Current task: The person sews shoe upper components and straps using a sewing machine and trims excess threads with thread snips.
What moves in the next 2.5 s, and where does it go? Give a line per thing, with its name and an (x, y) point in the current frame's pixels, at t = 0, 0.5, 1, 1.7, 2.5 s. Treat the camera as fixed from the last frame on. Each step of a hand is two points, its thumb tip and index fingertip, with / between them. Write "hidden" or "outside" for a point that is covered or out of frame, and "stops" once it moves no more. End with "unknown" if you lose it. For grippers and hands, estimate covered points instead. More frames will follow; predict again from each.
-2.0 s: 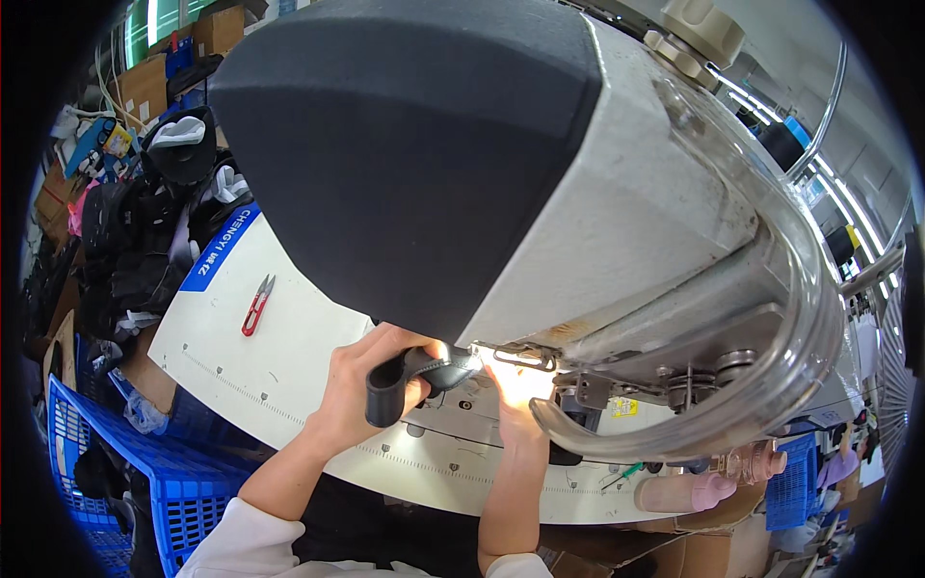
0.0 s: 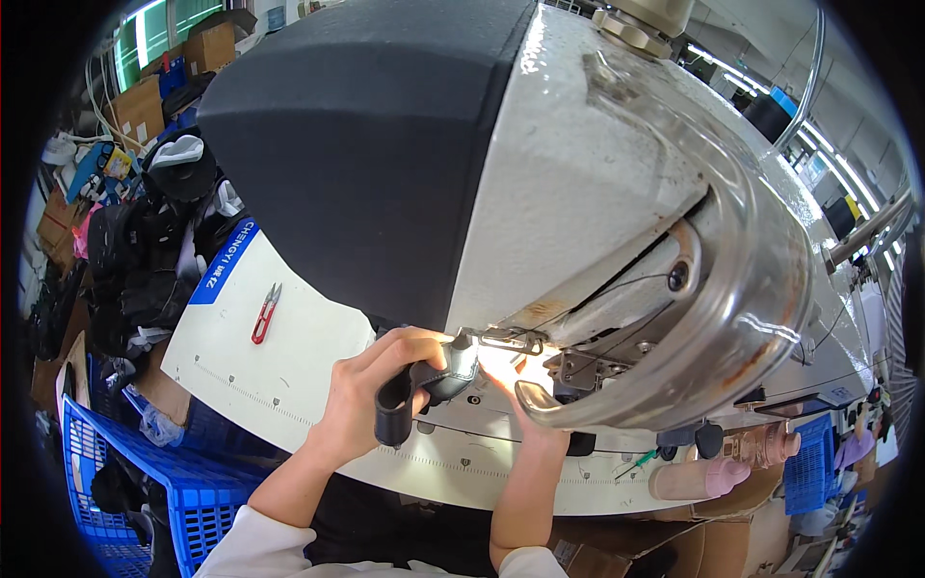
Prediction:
black shoe upper with straps: (431, 384) (438, 385) (428, 375) (432, 365) (439, 350)
left hand: (421, 394)/(435, 360) (425, 392)/(439, 360) (427, 388)/(438, 352) (431, 374)/(441, 337) (430, 360)/(437, 319)

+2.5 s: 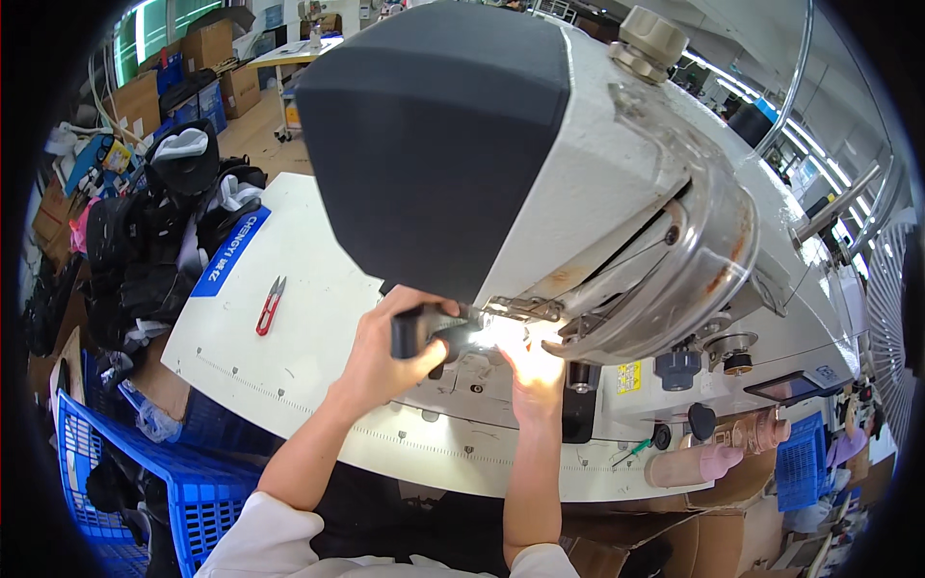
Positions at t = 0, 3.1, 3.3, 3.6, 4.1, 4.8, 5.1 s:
black shoe upper with straps: (441, 338) (427, 403) (426, 398) (433, 398) (469, 453) (487, 472) (492, 466)
red thread snips: (270, 306) (270, 306) (270, 306) (270, 306) (260, 311) (402, 400) (329, 399)
right hand: (500, 343)/(512, 326) (482, 376)/(485, 369) (483, 366)/(480, 363) (489, 362)/(484, 359) (490, 433)/(497, 421) (489, 448)/(495, 431) (474, 491)/(486, 478)

